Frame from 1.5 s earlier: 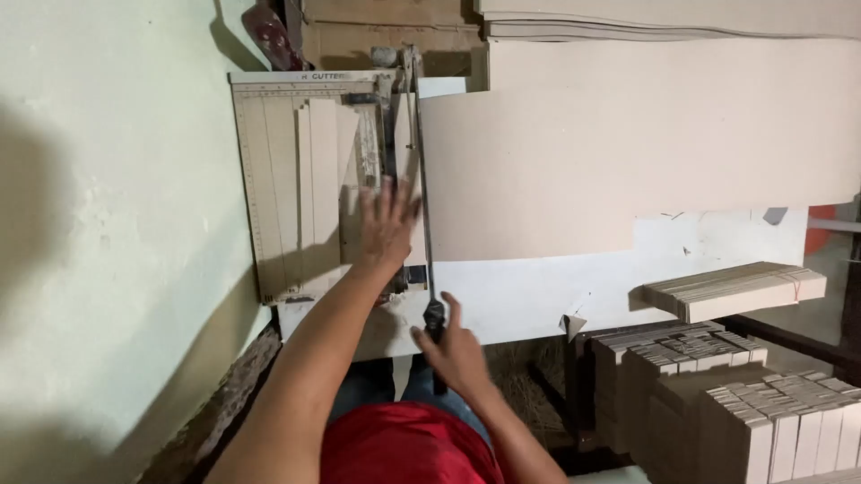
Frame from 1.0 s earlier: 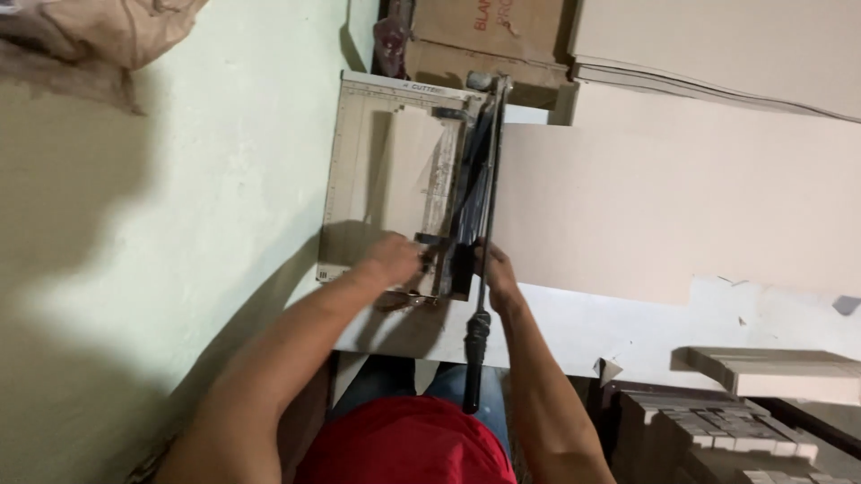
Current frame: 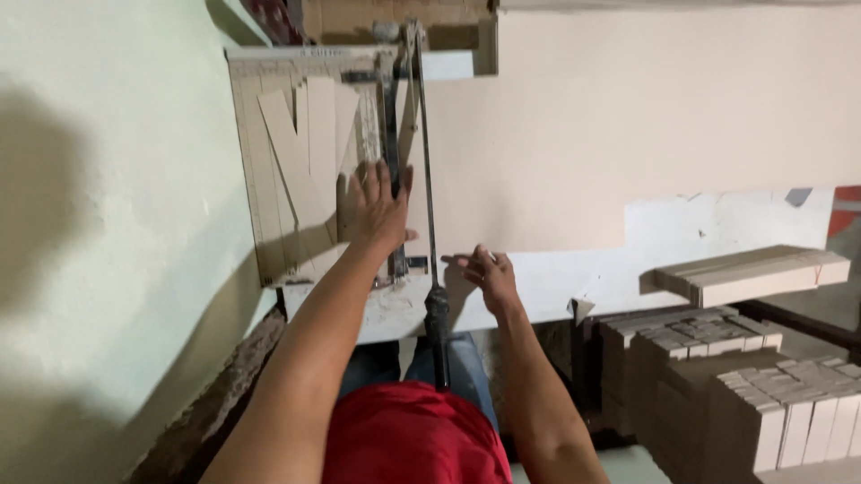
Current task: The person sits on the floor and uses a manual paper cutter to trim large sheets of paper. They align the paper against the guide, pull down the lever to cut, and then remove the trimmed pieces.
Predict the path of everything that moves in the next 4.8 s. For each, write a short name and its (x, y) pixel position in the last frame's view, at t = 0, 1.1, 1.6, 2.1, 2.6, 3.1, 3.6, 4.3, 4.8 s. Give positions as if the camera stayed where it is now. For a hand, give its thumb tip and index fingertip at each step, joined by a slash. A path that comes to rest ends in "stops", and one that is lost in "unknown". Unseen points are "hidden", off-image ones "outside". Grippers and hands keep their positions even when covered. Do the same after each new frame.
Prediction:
paper cutter blade lever with black handle: (432, 242) (432, 242) (432, 242) (432, 242) (428, 230) (438, 245) (438, 245) (433, 238) (428, 223)
beige cardboard sheet: (514, 164) (531, 162) (509, 191) (505, 158) (520, 165) (520, 165) (501, 188) (499, 160) (509, 160)
narrow cardboard strip: hidden (403, 169) (303, 151) (312, 160) (312, 160) (312, 160) hidden hidden hidden
narrow cardboard strip: hidden hidden hidden hidden (409, 161) (414, 170) (317, 151) stops
left hand: (416, 234)/(407, 171) (410, 254)/(409, 247) (344, 187)/(297, 145) (420, 221)/(407, 156) (410, 231)/(407, 168) (428, 232)/(426, 245) (367, 234)/(375, 222) (407, 243)/(408, 174) (410, 239)/(407, 175)
right hand: (478, 244)/(476, 253) (489, 267)/(488, 268) (497, 265)/(498, 275) (482, 237)/(476, 249) (426, 316)/(443, 277) (466, 282)/(471, 273) (498, 263)/(501, 271) (414, 330)/(451, 282) (431, 318)/(449, 278)

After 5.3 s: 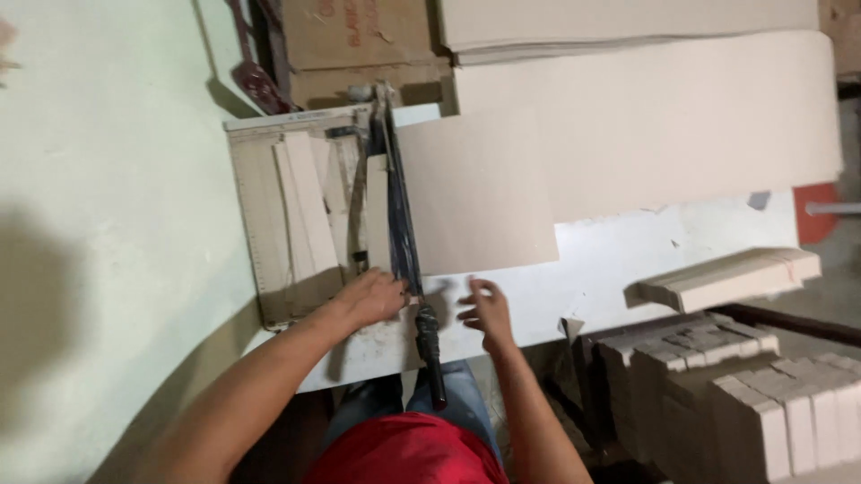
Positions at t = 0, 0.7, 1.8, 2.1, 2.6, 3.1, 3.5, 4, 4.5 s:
beige cardboard sheet: (479, 192) (459, 194) (464, 196) (464, 196) (470, 193) (456, 226) (445, 206) (456, 206) (456, 206)
narrow cardboard strip: (378, 219) (298, 213) (298, 213) (298, 213) hidden hidden hidden hidden hidden
narrow cardboard strip: hidden hidden (390, 198) (393, 227) (277, 216) (291, 207) stops
left hand: (398, 300)/(390, 301) (399, 267)/(387, 215) (396, 254)/(391, 218) (406, 294)/(398, 300) (330, 281)/(330, 271) (315, 250)/(286, 212) (392, 255)/(380, 204) (395, 269)/(385, 210) (407, 273)/(399, 282)
right hand: (467, 275)/(470, 284) (460, 267)/(458, 275) (413, 349)/(434, 304) (432, 255)/(435, 243) (431, 265)/(432, 268) (470, 292)/(470, 300) (452, 272)/(447, 286) (406, 351)/(423, 305) (438, 324)/(435, 311)

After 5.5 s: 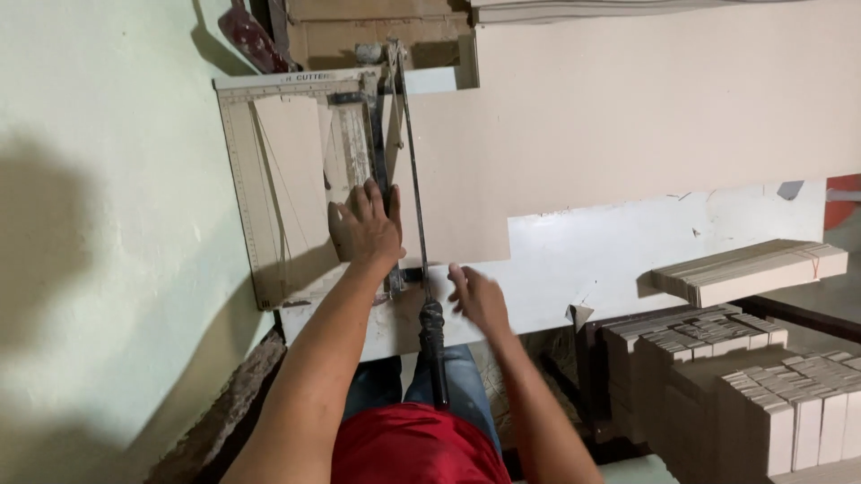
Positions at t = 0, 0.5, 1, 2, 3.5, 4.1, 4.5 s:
paper cutter blade lever with black handle: (424, 255) (421, 236) (424, 250) (425, 246) (424, 256) stops
beige cardboard sheet: (452, 176) (462, 178) (461, 176) (440, 175) (444, 177) (468, 166) (426, 187)
narrow cardboard strip: hidden (401, 179) (332, 188) (295, 173) hidden hidden hidden
left hand: (404, 250)/(392, 193) (404, 251)/(398, 188) (372, 274)/(365, 273) (405, 256)/(394, 185) (328, 268)/(332, 263) (340, 288)/(343, 272) (386, 255)/(390, 216)
right hand: (447, 273)/(447, 282) (422, 334)/(441, 291) (478, 254)/(475, 264) (416, 329)/(445, 281) (446, 252)/(463, 235) (497, 231)/(494, 225) (459, 235)/(459, 226)

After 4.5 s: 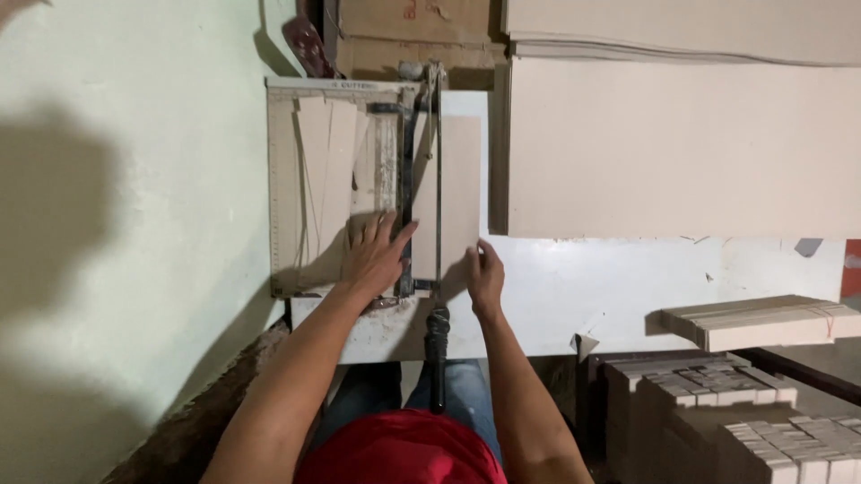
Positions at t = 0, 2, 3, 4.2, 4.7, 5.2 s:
paper cutter blade lever with black handle: (439, 266) (439, 266) (439, 266) (438, 244) (442, 259) (442, 259)
narrow cardboard strip: hidden (413, 203) (334, 167) stops
left hand: (403, 257)/(412, 220) (417, 285)/(405, 290) (374, 242)/(370, 239) (418, 249)/(422, 188) (408, 242)/(411, 236) (427, 251)/(429, 252)
right hand: (475, 247)/(476, 239) (464, 249)/(479, 240) (460, 247)/(459, 244) (424, 334)/(446, 299) (460, 239)/(471, 241) (457, 244)/(476, 235)

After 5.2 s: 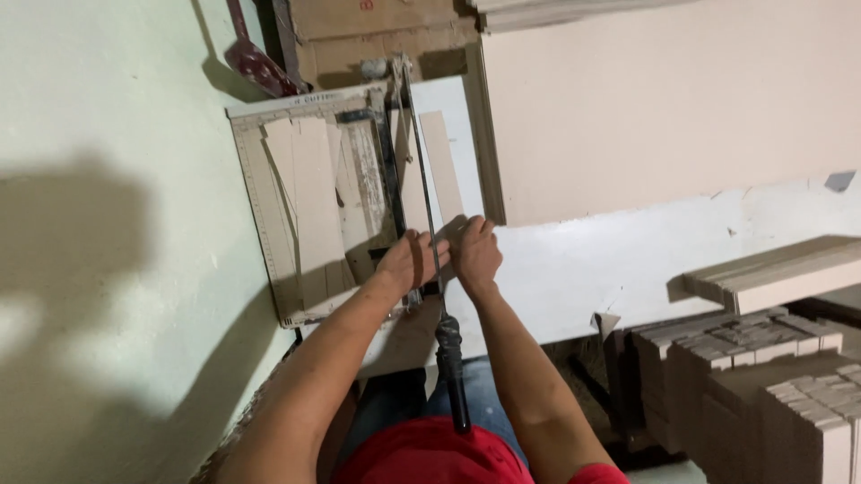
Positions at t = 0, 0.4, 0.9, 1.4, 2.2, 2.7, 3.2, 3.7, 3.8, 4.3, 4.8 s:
paper cutter blade lever with black handle: (437, 272) (437, 272) (437, 272) (437, 272) (437, 272) (438, 250) (437, 277) (438, 261) stops
beige cardboard sheet: (443, 186) (448, 196) (486, 221) (415, 198) (416, 192) (414, 200) (411, 199) (327, 258) (296, 262) (309, 178) (302, 199)
narrow cardboard strip: (410, 188) (410, 188) (410, 186) (340, 216) (310, 197) (310, 197) (310, 197) hidden hidden hidden hidden
left hand: (425, 262)/(428, 262) (431, 254)/(429, 256) (437, 266)/(436, 267) (369, 316)/(363, 329) (409, 250)/(402, 193) (407, 251)/(403, 190) (426, 265)/(430, 239) (330, 291)/(330, 282) (268, 261)/(269, 258) (352, 199)/(282, 193) (340, 251)/(288, 246)
right hand: (458, 245)/(475, 233) (461, 261)/(486, 246) (490, 278)/(495, 268) (436, 243)/(435, 234) (432, 243)/(428, 228) (443, 352)/(450, 309) (437, 384)/(463, 316) (555, 367)/(562, 338) (562, 361)/(568, 336) (592, 358)/(600, 338) (588, 231)/(590, 229)

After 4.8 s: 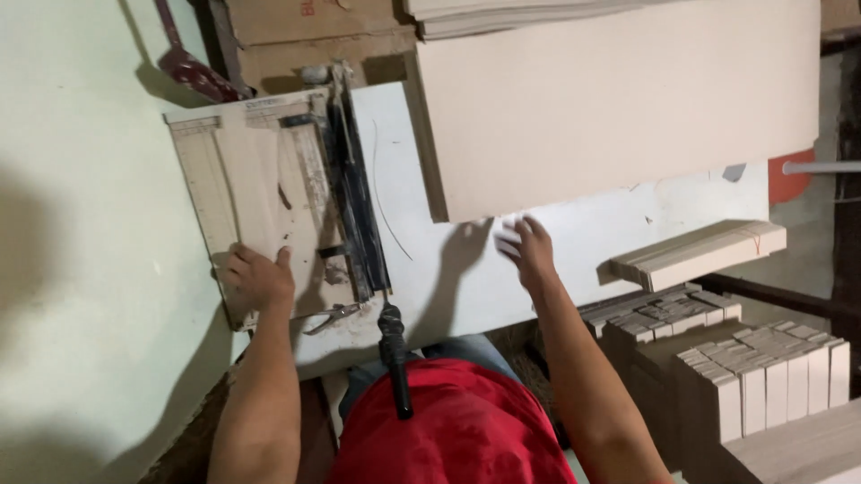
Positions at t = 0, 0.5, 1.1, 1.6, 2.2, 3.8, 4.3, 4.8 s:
long beige cardboard sheet: (626, 105) (626, 105) (626, 105) (639, 94) (643, 97) (541, 154) (532, 164) (523, 163)
left hand: (287, 248)/(234, 245) (291, 241)/(233, 225) (473, 189)/(436, 173) (463, 172)/(453, 160) (479, 165)/(467, 164) (361, 252)/(347, 195) (359, 251)/(349, 192) (349, 225)/(368, 228)
right hand: (516, 220)/(521, 219) (520, 185)/(513, 200) (539, 176)/(538, 196) (545, 186)/(547, 192) (557, 187)/(556, 193) (457, 240)/(455, 257) (372, 339)/(401, 301) (398, 302)/(402, 290)

